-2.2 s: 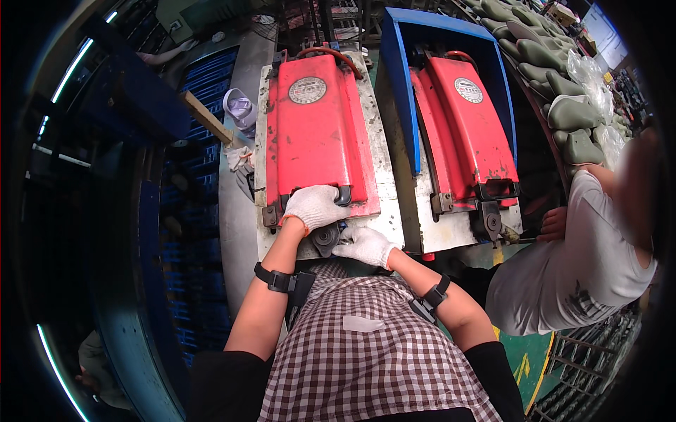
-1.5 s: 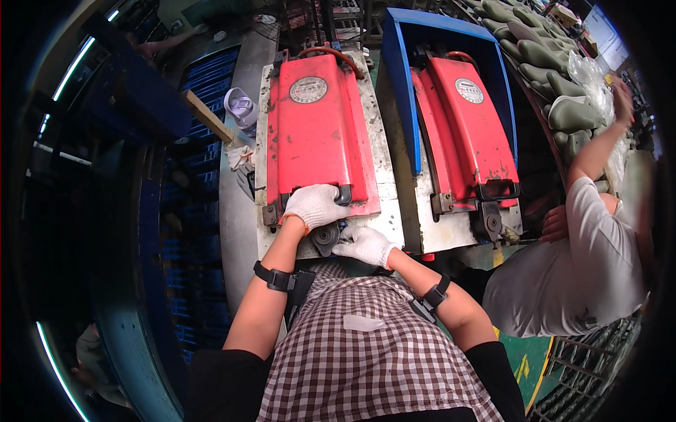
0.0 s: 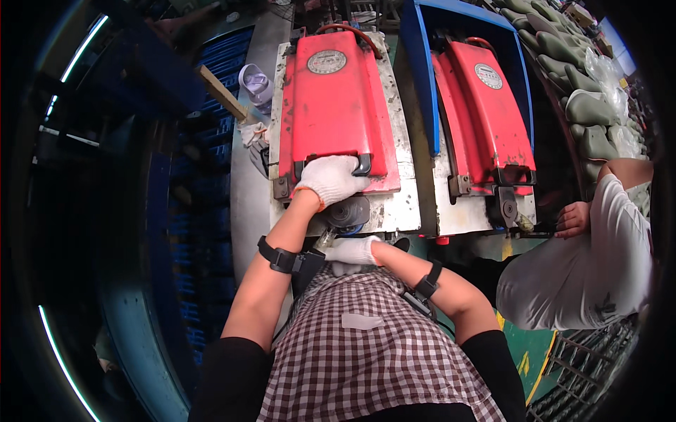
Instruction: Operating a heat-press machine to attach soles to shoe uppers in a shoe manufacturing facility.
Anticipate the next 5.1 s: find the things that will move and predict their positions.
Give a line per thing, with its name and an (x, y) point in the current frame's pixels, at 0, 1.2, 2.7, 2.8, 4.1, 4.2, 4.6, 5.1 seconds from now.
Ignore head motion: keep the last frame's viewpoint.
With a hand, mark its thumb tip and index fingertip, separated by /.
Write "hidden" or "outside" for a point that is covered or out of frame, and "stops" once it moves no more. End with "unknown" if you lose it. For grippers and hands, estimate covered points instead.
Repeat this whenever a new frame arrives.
red press lid: (332, 108) (319, 39) stops
metal locking lever: (337, 225) (337, 228) (331, 231) (331, 230) (332, 229) (330, 230) (324, 229) (317, 221)
black shoe on green last: hidden hidden hidden hidden (201, 312) (200, 313) (201, 321) (253, 209)
left hand: (366, 183)/(349, 179) (251, 192)/(280, 175) (257, 272)/(235, 266) (258, 272)/(235, 267) (184, 316)/(197, 313) (179, 314)/(192, 307) (188, 318)/(194, 315) (244, 249)/(258, 227)
right hand: (317, 253)/(326, 268) (297, 212)/(301, 171) (336, 206)/(339, 193) (335, 206)/(338, 193) (342, 202)/(341, 190) (340, 201)/(340, 190) (336, 207)/(338, 194) (261, 237)/(270, 195)

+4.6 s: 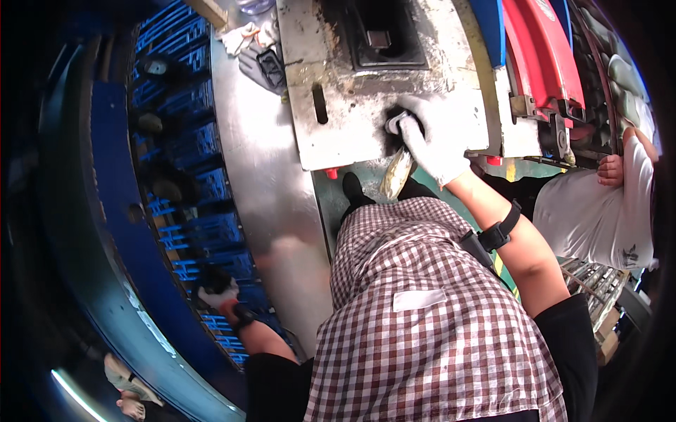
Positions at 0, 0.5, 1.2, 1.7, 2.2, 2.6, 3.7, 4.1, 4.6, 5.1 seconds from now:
red press lid: (542, 51) (542, 51) (542, 51) (542, 51) (542, 51) (542, 51) (538, 40) (547, 29) (613, 53) hidden
metal locking lever: (402, 151) (429, 146) (429, 146) (429, 146) (425, 162) (439, 148) (495, 129) stops
metal locking lever: (563, 146) (563, 146) (563, 146) (563, 146) (563, 146) (563, 146) (554, 156) (572, 139) (564, 156) (564, 156)
black shoe on green last: (215, 281) (287, 131) (378, 2) hidden hidden hidden hidden hidden hidden hidden
black shoe on green last: hidden hidden hidden hidden hidden hidden hidden hidden (548, 49) (503, 49)
left hand: (200, 284)/(206, 277) (277, 193)/(286, 155) unknown
right hand: (405, 119)/(404, 102) (323, 176)/(314, 105) (357, 34)/outside (432, 158)/(418, 158) (370, 161)/(342, 160) (455, 148)/(438, 141) (561, 161)/(554, 161) (556, 141)/(559, 135) (544, 61)/(556, 51) (553, 98)/(519, 71)

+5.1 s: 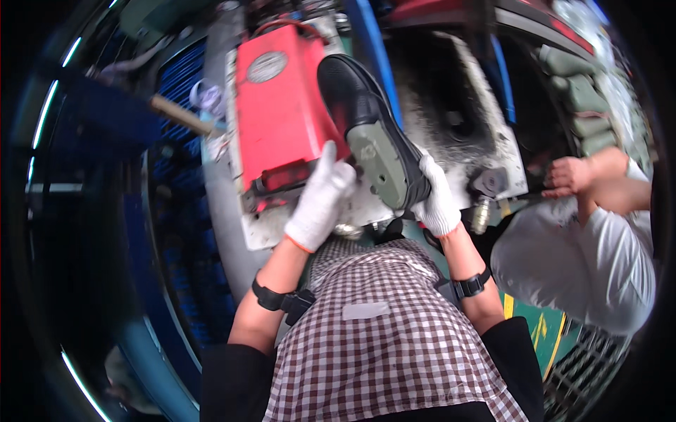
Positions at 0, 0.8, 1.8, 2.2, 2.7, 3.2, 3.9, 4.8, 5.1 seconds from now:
red press lid: (280, 111) (280, 111) (294, 101) (302, 100) (307, 98) (312, 94) (301, 96) (302, 105) (302, 105)
metal locking lever: (336, 226) (306, 196) (340, 204) (332, 206) (327, 202) (338, 204) (334, 206) (337, 200) (340, 196)
black shoe on green last: (372, 132) (213, 269) hidden hidden hidden hidden hidden hidden hidden
left hand: (347, 163)/(340, 141) (198, 262)/(202, 263) (314, 180)/(313, 163) (342, 176)/(323, 171) (341, 175)/(324, 170) (352, 173)/(331, 168) (346, 174)/(326, 169) (251, 237)/(231, 230) (218, 306)/(216, 323)
right hand: (425, 155)/(400, 141) (318, 230)/(299, 218) (346, 214)/(356, 198) (336, 218)/(340, 206) (332, 218)/(338, 206) (339, 216)/(345, 205) (337, 218)/(340, 204) (346, 219)/(348, 205) (355, 212)/(353, 197)

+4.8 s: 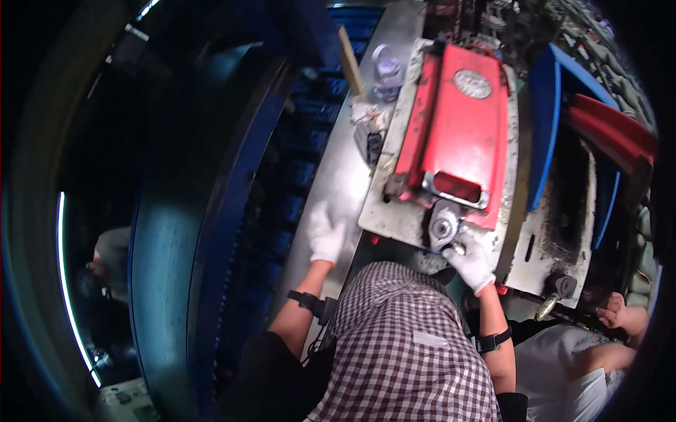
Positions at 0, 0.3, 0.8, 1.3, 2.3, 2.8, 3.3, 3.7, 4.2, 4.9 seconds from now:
red press lid: (613, 132) (613, 132) (613, 132) (613, 132) (613, 132) (613, 132) (613, 132) (613, 132) (626, 169) (580, 190)
metal locking lever: (450, 234) (449, 230) (456, 231) (451, 233) (448, 234) (469, 236) hidden hidden hidden (505, 239)
black shoe on green last: hidden hidden hidden hidden (223, 279) (301, 244) (545, 214) (585, 204) (573, 197) hidden
left hand: (343, 220)/(326, 203) (259, 260)/(246, 273) (257, 279)/(246, 288) (274, 257)/(258, 260) (214, 283)/(225, 283) (281, 267)/(307, 243) (523, 239)/(517, 184) (630, 179)/(632, 126) unknown
right hand: (445, 253)/(450, 241) (454, 251)/(458, 237) (465, 250)/(473, 236) (457, 252)/(465, 240) (448, 258)/(457, 246) (452, 248)/(462, 228) (531, 263)/(532, 232) (571, 221)/(589, 211) (556, 212)/(574, 200) (538, 310)/(527, 301)

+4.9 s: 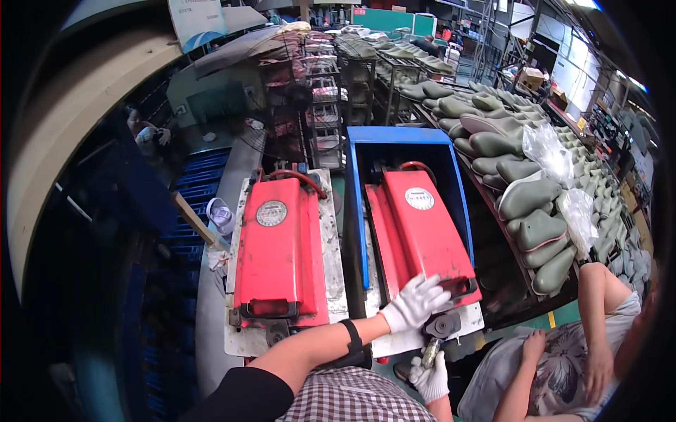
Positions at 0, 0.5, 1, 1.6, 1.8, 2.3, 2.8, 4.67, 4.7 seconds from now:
metal locking lever: (279, 333) (279, 333) (279, 333) (280, 347) stops
metal locking lever: (436, 339) (450, 326) stops
left hand: (435, 306)/(446, 293) (423, 310)/(439, 298) (295, 320)/(288, 309) (306, 320)/(292, 311) stops
right hand: (445, 351)/(427, 351) (478, 334)/(469, 336) (332, 348)/(333, 349) (298, 353)/(304, 341) (295, 353)/(300, 340) (292, 355)/(298, 344) (295, 352)/(301, 339) (294, 352)/(299, 346) (293, 352)/(299, 346)

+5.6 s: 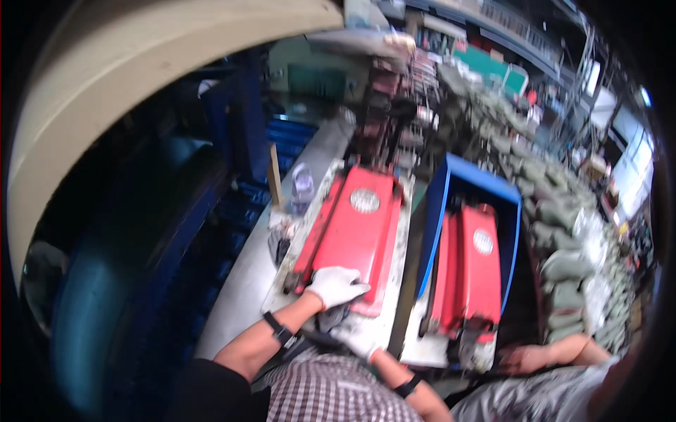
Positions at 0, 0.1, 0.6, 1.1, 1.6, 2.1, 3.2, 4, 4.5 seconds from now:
red press lid: (353, 235) (347, 230) (349, 231) (349, 235) (350, 231) (378, 216) (372, 195) stops
metal locking lever: (336, 323) (332, 319) (335, 319) (319, 334) (322, 317) (310, 308) (302, 316) (320, 325) (338, 322)
left hand: (364, 286)/(353, 278) (383, 249)/(375, 230) (355, 295)/(344, 284) (356, 302)/(345, 295) (360, 292)/(345, 286) (370, 215)/(381, 185) (192, 274)/(192, 277) (313, 319)/(308, 291) (313, 336)/(321, 305)
right hand: (330, 332)/(330, 328) (329, 331)/(332, 330) (330, 328)/(333, 327) (310, 328)/(304, 339) (299, 326)/(296, 343) (329, 262)/(350, 244) (322, 308)/(323, 298) (322, 307)/(327, 306) (323, 310)/(328, 304)

